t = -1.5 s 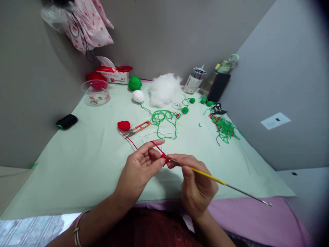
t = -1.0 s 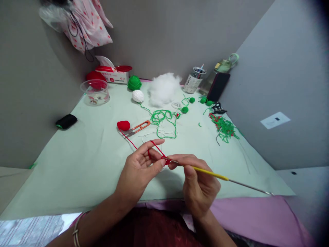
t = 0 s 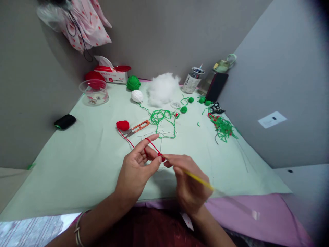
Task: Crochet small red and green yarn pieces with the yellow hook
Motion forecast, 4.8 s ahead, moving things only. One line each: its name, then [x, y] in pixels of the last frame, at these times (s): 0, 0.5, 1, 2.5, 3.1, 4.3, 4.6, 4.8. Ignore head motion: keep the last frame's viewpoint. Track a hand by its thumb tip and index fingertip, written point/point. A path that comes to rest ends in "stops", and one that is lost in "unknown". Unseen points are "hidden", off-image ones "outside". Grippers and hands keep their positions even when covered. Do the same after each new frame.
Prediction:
yellow crochet hook: [197, 179] [178, 194] [216, 173] [199, 163] [178, 136] [158, 141] [158, 138] [157, 136]
small red crochet piece: [161, 157] [165, 158] [162, 156] [169, 163] [158, 144] [152, 127] stops
left hand: [165, 155]/[159, 136] [168, 156]/[163, 137] [162, 152]/[160, 133] [171, 159]/[169, 142] [163, 137]/[155, 139] [159, 133]/[154, 131] [155, 133]/[155, 135] [154, 131]/[156, 133]
right hand: [173, 166]/[166, 163] [168, 167]/[163, 161] [191, 162]/[185, 160] [178, 158]/[172, 157] [162, 149]/[160, 157] [160, 118]/[165, 127] [161, 115]/[166, 125] [157, 123]/[157, 127]

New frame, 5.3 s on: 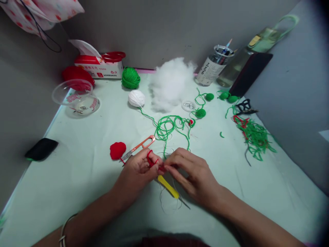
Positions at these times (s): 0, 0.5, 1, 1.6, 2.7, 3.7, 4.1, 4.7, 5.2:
yellow crochet hook: [168, 187] [164, 196] [163, 195] [163, 196] [163, 198] [170, 189] [170, 186] [165, 196] [167, 195]
small red crochet piece: [161, 167] [159, 167] [155, 165] [158, 164] [156, 162] [157, 168] stops
left hand: [167, 165]/[158, 166] [166, 164]/[159, 167] [166, 170]/[158, 165] [164, 164]/[157, 167] [161, 161]/[156, 168] [160, 163]/[154, 165] [162, 166]/[155, 161] [163, 162]/[153, 158] [163, 165]/[153, 155]
right hand: [167, 166]/[164, 172] [166, 161]/[168, 171] [161, 162]/[160, 169] [160, 166]/[158, 166] [159, 164]/[162, 169] [160, 164]/[165, 160] [162, 166]/[159, 171] [163, 167]/[158, 169] [164, 166]/[159, 167]

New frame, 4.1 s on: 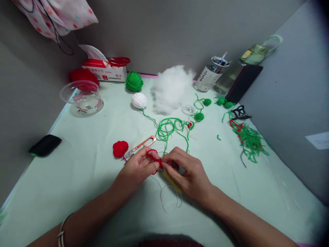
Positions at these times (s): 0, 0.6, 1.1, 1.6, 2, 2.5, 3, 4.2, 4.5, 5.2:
yellow crochet hook: [172, 182] [167, 190] [169, 190] [166, 190] [164, 190] [168, 206] [163, 200] [165, 207] [163, 206] [169, 214]
small red crochet piece: [159, 163] [158, 164] [159, 162] [156, 164] [152, 164] [152, 171] [147, 167] [148, 174] [148, 174] [153, 184]
orange thread snips: [141, 146] [141, 146] [141, 146] [141, 146] [141, 146] [149, 147] [183, 142] [170, 172] [174, 157] [184, 169]
left hand: [164, 163]/[158, 159] [165, 159]/[155, 156] [165, 162]/[156, 153] [164, 164]/[154, 154] [164, 162]/[155, 149] [162, 171]/[153, 158] [153, 166]/[147, 155] [157, 172]/[145, 156] [156, 172]/[146, 157] [162, 183]/[151, 164]
right hand: [164, 163]/[161, 168] [165, 164]/[160, 166] [166, 162]/[161, 164] [171, 159]/[167, 166] [196, 139]/[190, 144] [151, 146]/[140, 143] [192, 148]/[180, 142] [172, 170]/[171, 178] [176, 155]/[174, 153] [195, 194]/[179, 183]

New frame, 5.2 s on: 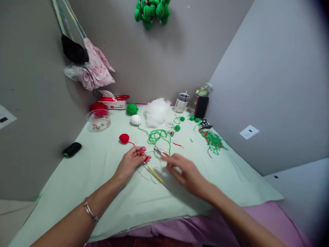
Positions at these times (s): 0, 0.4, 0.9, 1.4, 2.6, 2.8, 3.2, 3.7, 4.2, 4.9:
yellow crochet hook: [156, 176] [155, 171] [194, 193] [199, 186] [185, 178] [183, 177] [231, 179] [220, 181] [205, 185] [215, 207]
small red crochet piece: [145, 159] [146, 160] [162, 183] [165, 180] [167, 178] [170, 179] [224, 184] [203, 182] [182, 183] [202, 229]
small red yarn ball: [124, 139] [124, 139] [124, 139] [124, 139] [124, 139] [124, 139] [116, 155] [100, 169] [103, 134] [103, 134]
thin white yarn strand: [155, 177] [155, 177] [155, 177] [155, 177] [155, 177] [155, 177] [155, 177] [155, 177] [155, 177] [153, 168]
left hand: [150, 155]/[145, 150] [149, 153]/[146, 151] [168, 179]/[161, 166] [173, 184]/[160, 162] [170, 182]/[161, 160] [160, 169]/[153, 158] [101, 107]/[101, 112] [110, 165]/[111, 163] [158, 198]/[158, 181] [155, 167]/[151, 169]
right hand: [170, 163]/[161, 158] [156, 173]/[148, 175] [188, 190]/[173, 187] [183, 180]/[174, 179] unknown

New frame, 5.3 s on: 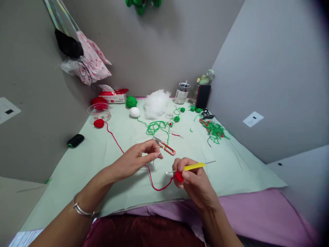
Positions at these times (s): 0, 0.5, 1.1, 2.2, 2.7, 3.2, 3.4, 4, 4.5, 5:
yellow crochet hook: [193, 167] [181, 164] [185, 163] [193, 168] [197, 189] [192, 182] [196, 174] [183, 197] [204, 167] [200, 166]
small red crochet piece: [179, 177] [169, 176] [171, 172] [174, 176] [167, 173] [167, 170] [166, 169] stops
thin white yarn strand: [156, 156] [162, 164] [161, 165] [150, 151] [160, 162] stops
left hand: [159, 152]/[157, 156] [161, 163]/[159, 169] [155, 152]/[161, 152] [157, 149]/[156, 144] [170, 167]/[171, 153] [168, 166]/[166, 149] [169, 165]/[166, 148] [173, 168]/[168, 150] [167, 164]/[168, 152] [169, 164]/[169, 153]
right hand: [182, 172]/[179, 173] [165, 169]/[169, 167] [168, 166]/[171, 167] [171, 170]/[174, 171] [173, 169]/[169, 169] [174, 171]/[169, 168] [176, 168]/[171, 166] [169, 173]/[163, 165] [187, 164]/[179, 167] [182, 164]/[176, 166]

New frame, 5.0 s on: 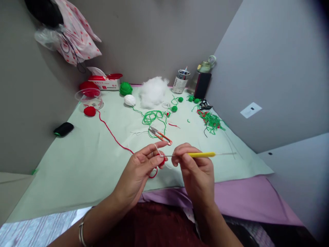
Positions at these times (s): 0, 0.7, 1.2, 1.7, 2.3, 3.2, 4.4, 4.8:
yellow crochet hook: [200, 155] [197, 152] [192, 159] [197, 155] [202, 155] [194, 158] [199, 149] [205, 157]
left hand: [167, 154]/[167, 142] [168, 157]/[168, 144] [169, 158]/[170, 144] [169, 158]/[170, 144] [166, 155]/[169, 143] [171, 160]/[165, 140] [166, 158]/[167, 146] [167, 158]/[167, 148]
right hand: [181, 154]/[174, 155] [182, 152]/[178, 152] [179, 154]/[173, 154] [182, 153]/[176, 154] [187, 153]/[179, 155] [174, 154]/[171, 154] [186, 148]/[179, 155] [186, 155]/[177, 159]

